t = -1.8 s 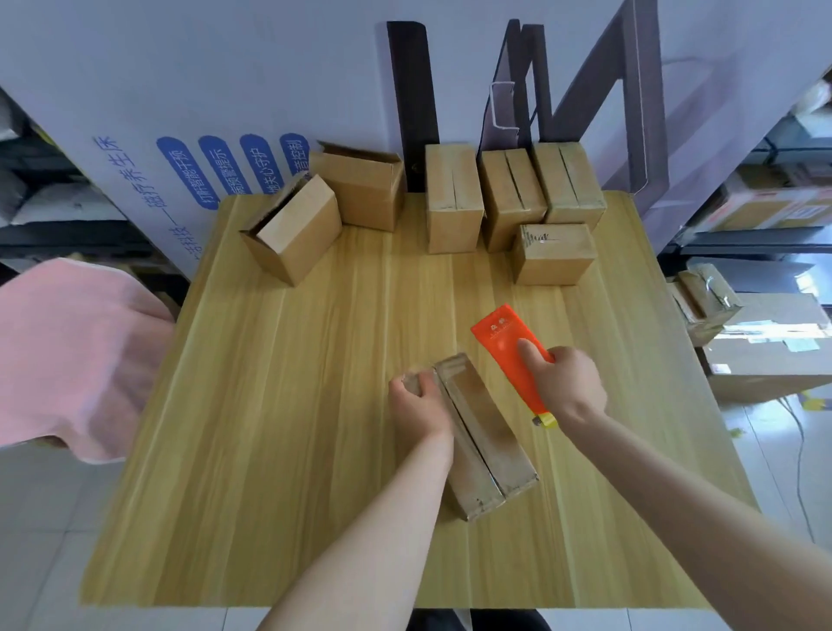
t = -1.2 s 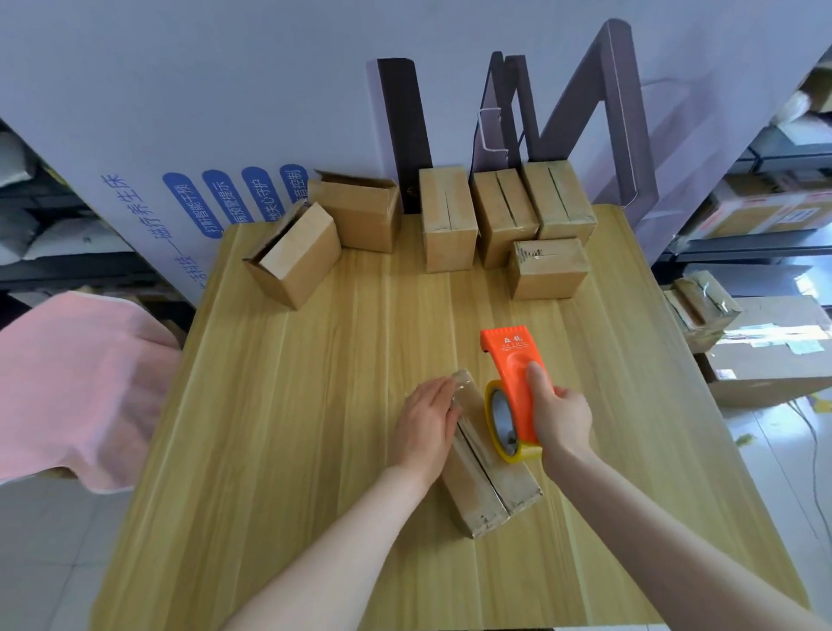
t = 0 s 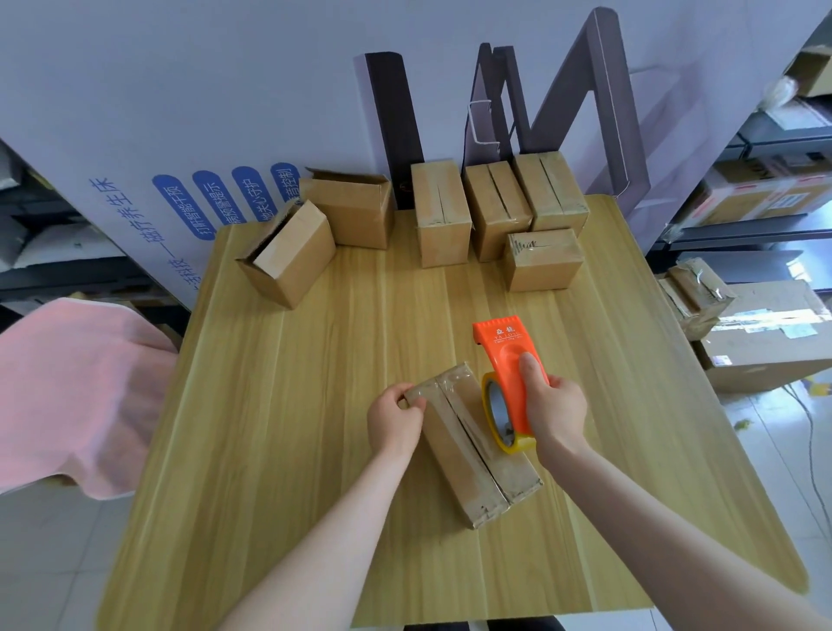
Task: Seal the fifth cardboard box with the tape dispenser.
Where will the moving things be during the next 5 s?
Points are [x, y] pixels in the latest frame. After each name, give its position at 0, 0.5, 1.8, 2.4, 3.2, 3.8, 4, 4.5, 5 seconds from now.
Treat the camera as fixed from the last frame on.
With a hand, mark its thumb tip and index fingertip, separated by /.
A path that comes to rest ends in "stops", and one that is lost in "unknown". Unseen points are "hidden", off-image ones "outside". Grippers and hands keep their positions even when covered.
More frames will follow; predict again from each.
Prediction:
orange tape dispenser: [510, 381] [518, 368] [501, 335] [497, 337] [573, 386] [549, 411] [536, 408] [526, 389] [535, 370]
cardboard box with white label: [471, 445] [484, 451] [430, 443] [430, 443] [430, 443] [430, 443] [430, 443] [443, 452] [455, 448]
left hand: [417, 395]/[410, 384] [459, 380]/[447, 342] [444, 271]/[450, 288] [426, 258]/[439, 291] [383, 305]/[379, 307] [410, 351]/[416, 362] [407, 360]/[411, 366] [430, 382]/[402, 380] [429, 381]/[428, 392]
right hand: [528, 353]/[527, 394] [536, 349]/[524, 387] [511, 319]/[515, 342] [510, 319]/[506, 341] [575, 371]/[589, 396] [547, 390]/[571, 409] [536, 387]/[560, 406] [527, 372]/[548, 382] [517, 354]/[518, 362]

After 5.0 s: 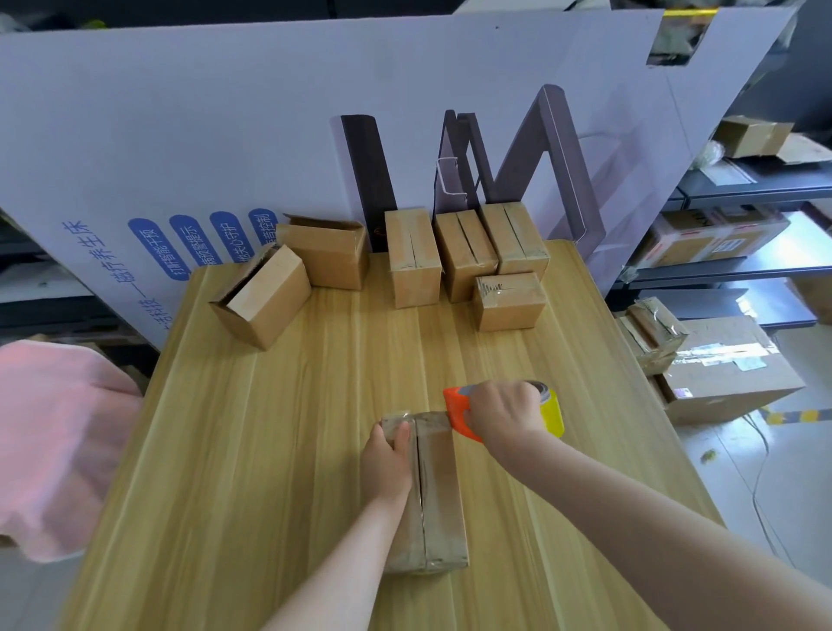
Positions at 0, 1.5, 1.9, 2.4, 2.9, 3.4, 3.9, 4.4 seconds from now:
orange tape dispenser: [501, 411] [482, 422] [480, 422] [475, 406] [476, 413] [477, 413] [474, 418] [493, 397]
cardboard box with white label: [425, 492] [441, 484] [440, 487] [451, 486] [447, 491] [446, 486] [441, 487] [450, 474]
left hand: [400, 423]/[399, 435] [391, 431]/[383, 407] [413, 426]/[418, 403] [406, 430]/[396, 392] [428, 420]/[429, 412] [402, 441]/[365, 425] [391, 451]/[373, 461] [445, 471]/[448, 481]
right hand: [483, 396]/[484, 404] [509, 396]/[493, 435] [506, 398]/[489, 439] [495, 388]/[484, 429] [492, 401]/[484, 443] [495, 402]/[490, 442] [490, 407]/[487, 447] [514, 384]/[500, 420]

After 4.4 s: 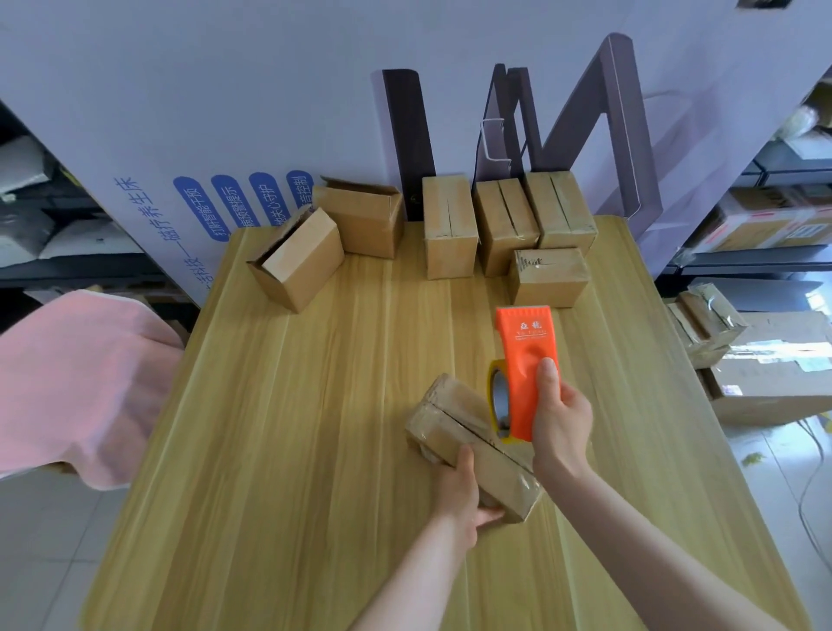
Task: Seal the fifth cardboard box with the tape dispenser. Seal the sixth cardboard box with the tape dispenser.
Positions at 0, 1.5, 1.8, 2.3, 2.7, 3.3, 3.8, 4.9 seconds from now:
orange tape dispenser: [525, 371] [488, 276] [385, 245] [357, 261] [365, 280] [512, 345] [591, 345] [549, 289]
cardboard box with white label: [473, 446] [465, 273] stops
small cardboard box with torn flap: [296, 258] [296, 258] [308, 247] [307, 255] [306, 281] [467, 439] [486, 463] [486, 463]
left hand: [468, 442]/[471, 453] [356, 305]/[354, 294] [283, 232]/[275, 211] [314, 241]/[278, 216] [317, 277]/[284, 246] [480, 464]/[462, 415] [542, 405]/[493, 348] [473, 233]/[480, 222]
right hand: [549, 359]/[531, 395] [508, 257]/[491, 283] [402, 228]/[389, 261] [372, 245]/[357, 266] [381, 264]/[365, 288] [528, 322]/[518, 370] [609, 325]/[594, 365] [571, 267]/[574, 296]

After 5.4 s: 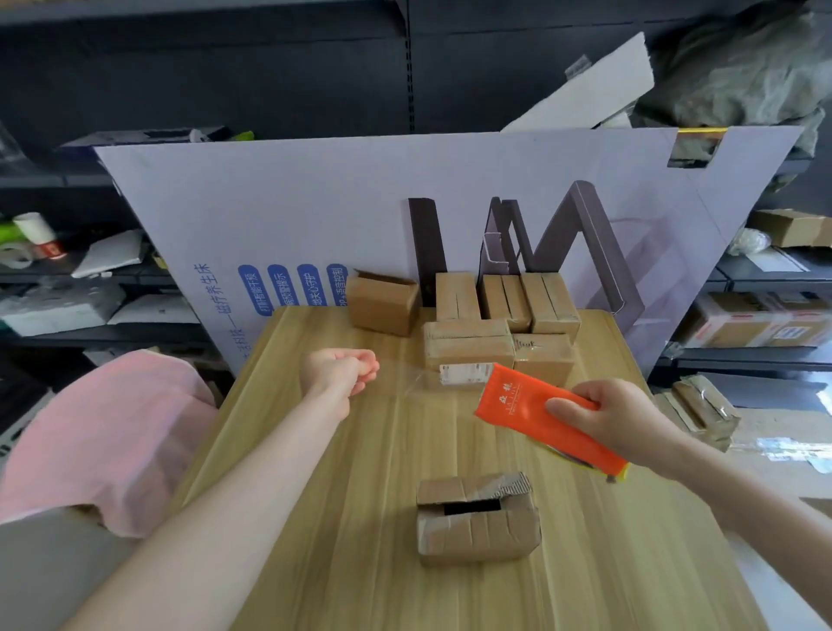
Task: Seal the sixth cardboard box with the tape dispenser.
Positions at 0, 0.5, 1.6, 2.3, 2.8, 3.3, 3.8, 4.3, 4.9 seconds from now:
orange tape dispenser: [550, 419] [556, 476] [539, 499] [542, 507] [575, 497] [575, 497] [566, 500] [563, 471] [556, 441]
small cardboard box with torn flap: [477, 519] [477, 519] [477, 519] [477, 514] [481, 513] [480, 512] [479, 511] [466, 536] [459, 545]
left hand: [365, 369]/[370, 359] [388, 482]/[386, 478] [400, 503]/[392, 505] [479, 476]/[477, 488] [480, 478]/[473, 487] [480, 477]/[474, 487] [501, 493]/[480, 482] [470, 495]/[441, 511] [507, 389]/[527, 392]
right hand: [545, 400]/[566, 422] [530, 462]/[563, 472] [520, 484]/[552, 489] [528, 492]/[552, 495] [564, 483]/[586, 490] [552, 479]/[578, 482] [550, 478]/[577, 492] [573, 461]/[573, 482] [571, 432]/[574, 460]

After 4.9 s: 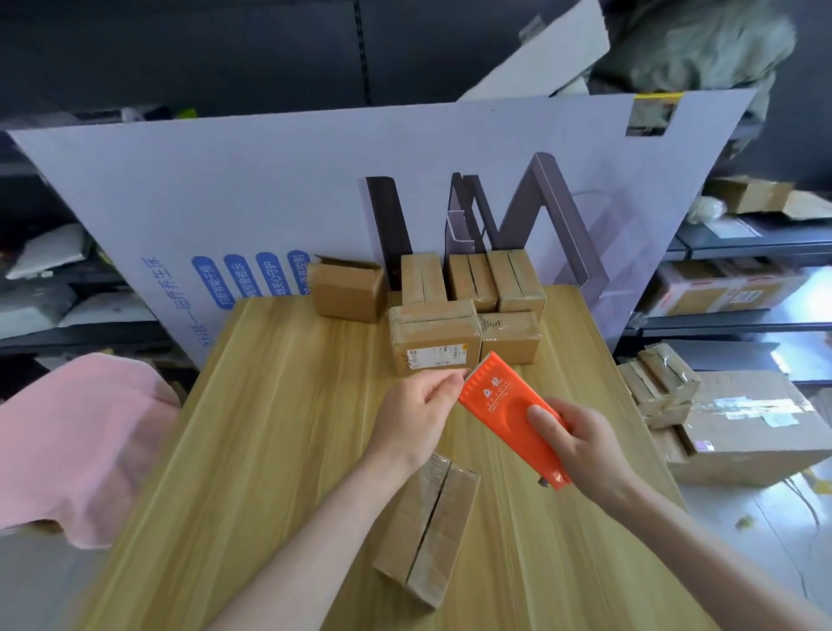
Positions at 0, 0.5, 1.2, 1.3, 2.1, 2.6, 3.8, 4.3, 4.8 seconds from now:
orange tape dispenser: [514, 418] [492, 416] [537, 457] [546, 472] [532, 497] [512, 480] [502, 479] [498, 467] [500, 465]
small cardboard box with torn flap: [428, 528] [428, 528] [428, 528] [428, 528] [428, 528] [428, 520] [435, 515] [458, 507] [466, 512]
left hand: [459, 370]/[481, 371] [433, 357]/[449, 375] [389, 391]/[391, 388] [404, 410]/[402, 410] [411, 449]/[411, 449] [417, 457]/[402, 449] [417, 459]/[415, 471] [423, 467]/[396, 458] [438, 464]/[452, 432]
right hand: [528, 409]/[531, 436] [503, 403]/[512, 433] [541, 444]/[554, 462] [544, 451]/[563, 472] [529, 476]/[550, 495] [506, 460]/[533, 476] [491, 458]/[503, 477] [518, 446]/[507, 486] [520, 446]/[509, 484]

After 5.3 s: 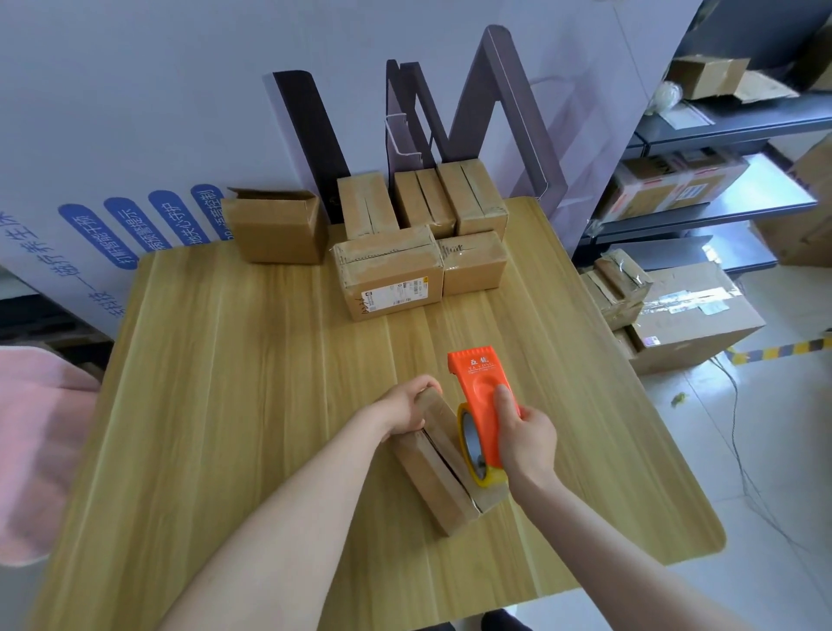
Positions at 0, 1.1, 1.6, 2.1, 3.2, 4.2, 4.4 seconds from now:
orange tape dispenser: [482, 412] [486, 382] [478, 356] [476, 346] [503, 385] [489, 385] [483, 386]
small cardboard box with torn flap: [446, 462] [410, 440] [397, 440] stops
left hand: [417, 416]/[442, 399] [378, 411]/[349, 395] [400, 290]/[425, 294] [418, 301]/[421, 307] [361, 360]/[362, 368] [365, 371]/[369, 380] [360, 375]/[350, 389]
right hand: [505, 385]/[499, 429] [502, 365]/[490, 383] [495, 343]/[492, 371] [494, 334]/[490, 355] [497, 362]/[516, 379] [483, 365]/[504, 382] [481, 367]/[502, 384]

